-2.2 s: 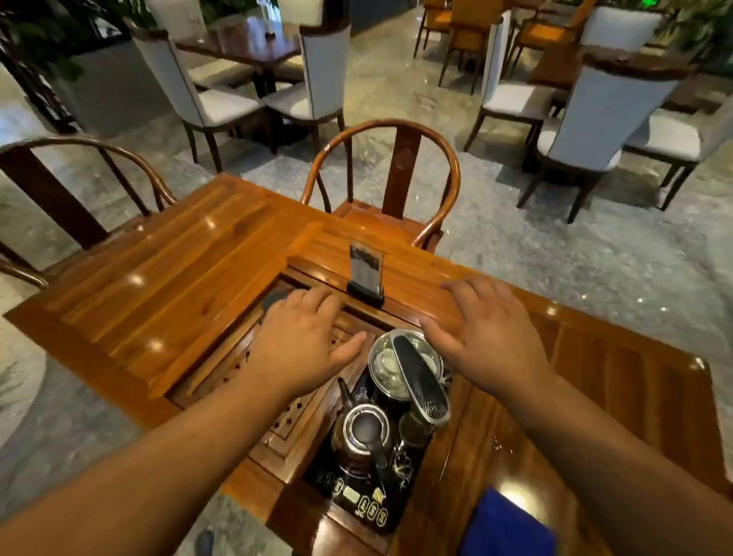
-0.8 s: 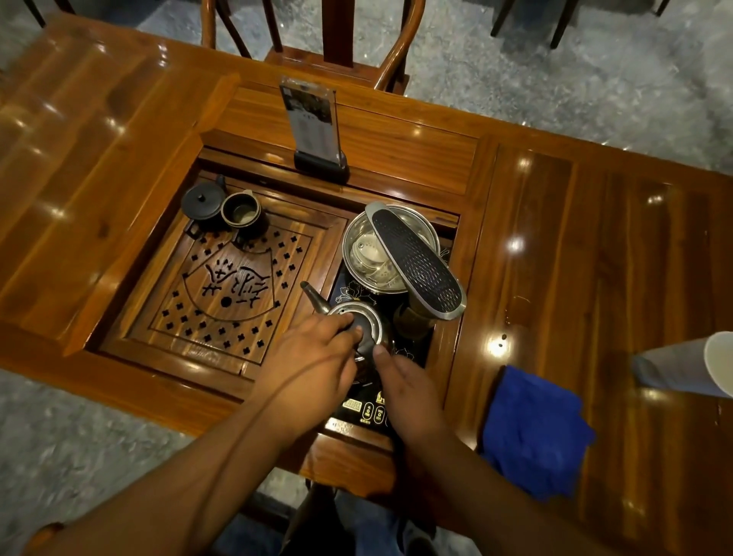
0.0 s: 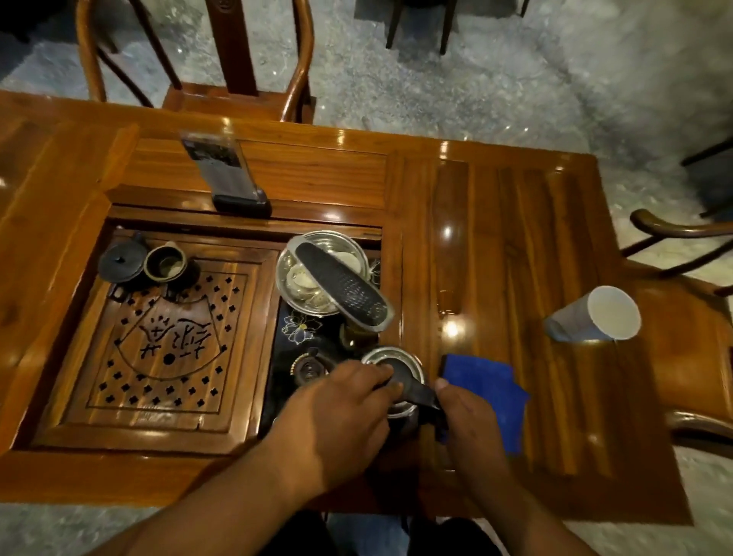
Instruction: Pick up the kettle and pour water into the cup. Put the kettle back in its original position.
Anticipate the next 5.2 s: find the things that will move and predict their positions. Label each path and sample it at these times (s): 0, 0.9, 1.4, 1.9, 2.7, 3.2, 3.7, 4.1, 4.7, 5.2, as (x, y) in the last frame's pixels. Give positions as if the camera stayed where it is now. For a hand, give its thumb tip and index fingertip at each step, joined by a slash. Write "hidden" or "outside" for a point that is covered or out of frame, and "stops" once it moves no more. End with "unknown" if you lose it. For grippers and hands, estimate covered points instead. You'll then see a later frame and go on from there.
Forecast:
stainless steel kettle with black handle: (392, 384) (672, 398) outside outside outside outside outside outside outside outside
left hand: (382, 415)/(392, 387) (641, 416)/(672, 382) outside (723, 392)/outside (721, 384)/outside (721, 379)/outside (726, 380)/outside (729, 380)/outside stops
right hand: (435, 382)/(417, 407) (722, 418)/(668, 433) outside outside outside outside outside outside outside outside

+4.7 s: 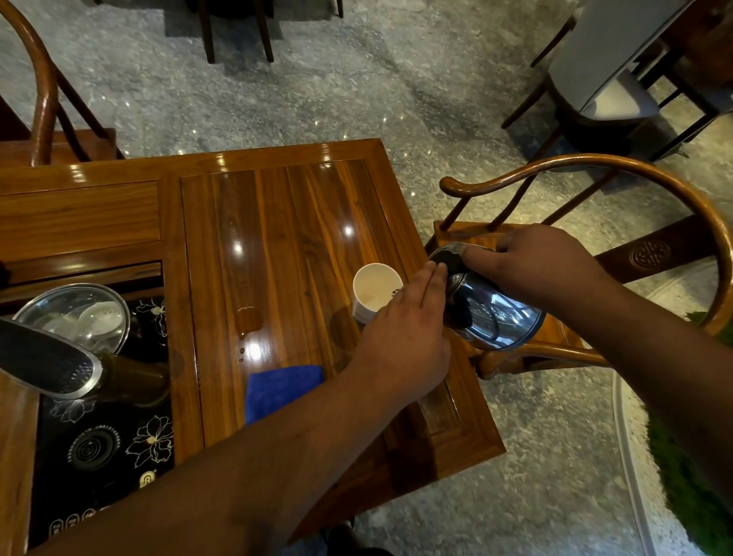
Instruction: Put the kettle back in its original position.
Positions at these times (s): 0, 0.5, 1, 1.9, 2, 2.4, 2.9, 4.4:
stainless steel kettle with black handle: (488, 304) (486, 306) (486, 302) (389, 364) (371, 371) (256, 414) (81, 476) (33, 452)
left hand: (440, 329)/(440, 262) (443, 333)/(442, 264) (438, 329)/(438, 262) (373, 370)/(384, 341) (346, 382)/(358, 354) (216, 437)/(233, 405) (20, 522)/(50, 480) outside
right hand: (475, 292)/(471, 258) (495, 310)/(475, 265) (481, 300)/(472, 257) (434, 349)/(423, 373) (414, 355)/(398, 378) (293, 389)/(285, 415) (126, 439)/(112, 485) (46, 447)/(86, 465)

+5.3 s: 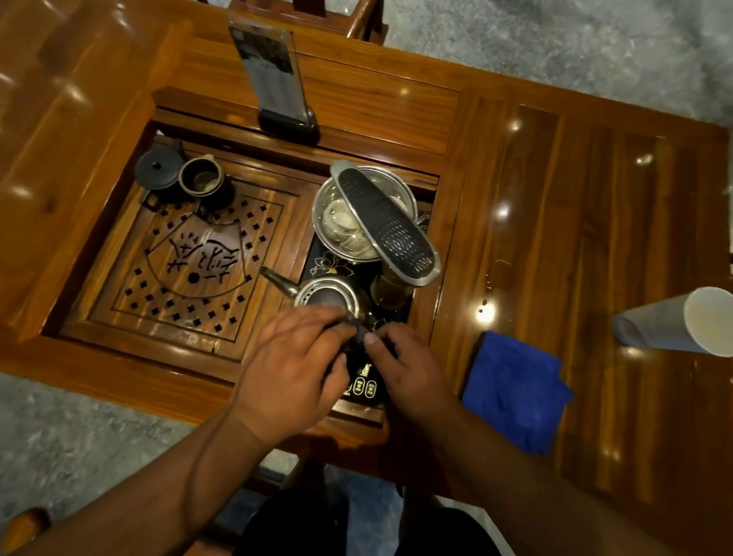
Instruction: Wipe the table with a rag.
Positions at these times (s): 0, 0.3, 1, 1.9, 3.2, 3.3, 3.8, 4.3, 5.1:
blue rag: (518, 390) (518, 390) (516, 378) (488, 297) (512, 285) (485, 289) (546, 314) (541, 372) (532, 246)
left hand: (341, 357)/(346, 329) (425, 411)/(428, 392) (462, 395)/(447, 341) (456, 399)/(447, 343) (451, 394)/(440, 368) stops
right hand: (367, 334)/(370, 347) (433, 376)/(442, 370) (492, 372)/(508, 371) (494, 316)/(479, 300) (500, 294)/(492, 269) (471, 313)/(458, 290) (539, 323)/(526, 297) (539, 393)/(527, 349) (506, 261)/(506, 244)

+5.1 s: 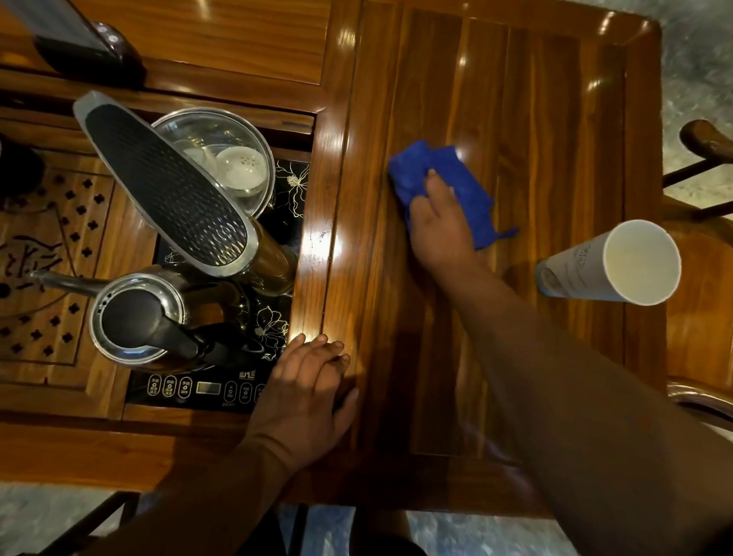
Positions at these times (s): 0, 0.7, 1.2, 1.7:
blue rag: (442, 193) (432, 216) (435, 291) (411, 335)
right hand: (407, 216)/(409, 194) (403, 231)/(406, 202) (419, 306)/(404, 269) (391, 375)/(372, 325)

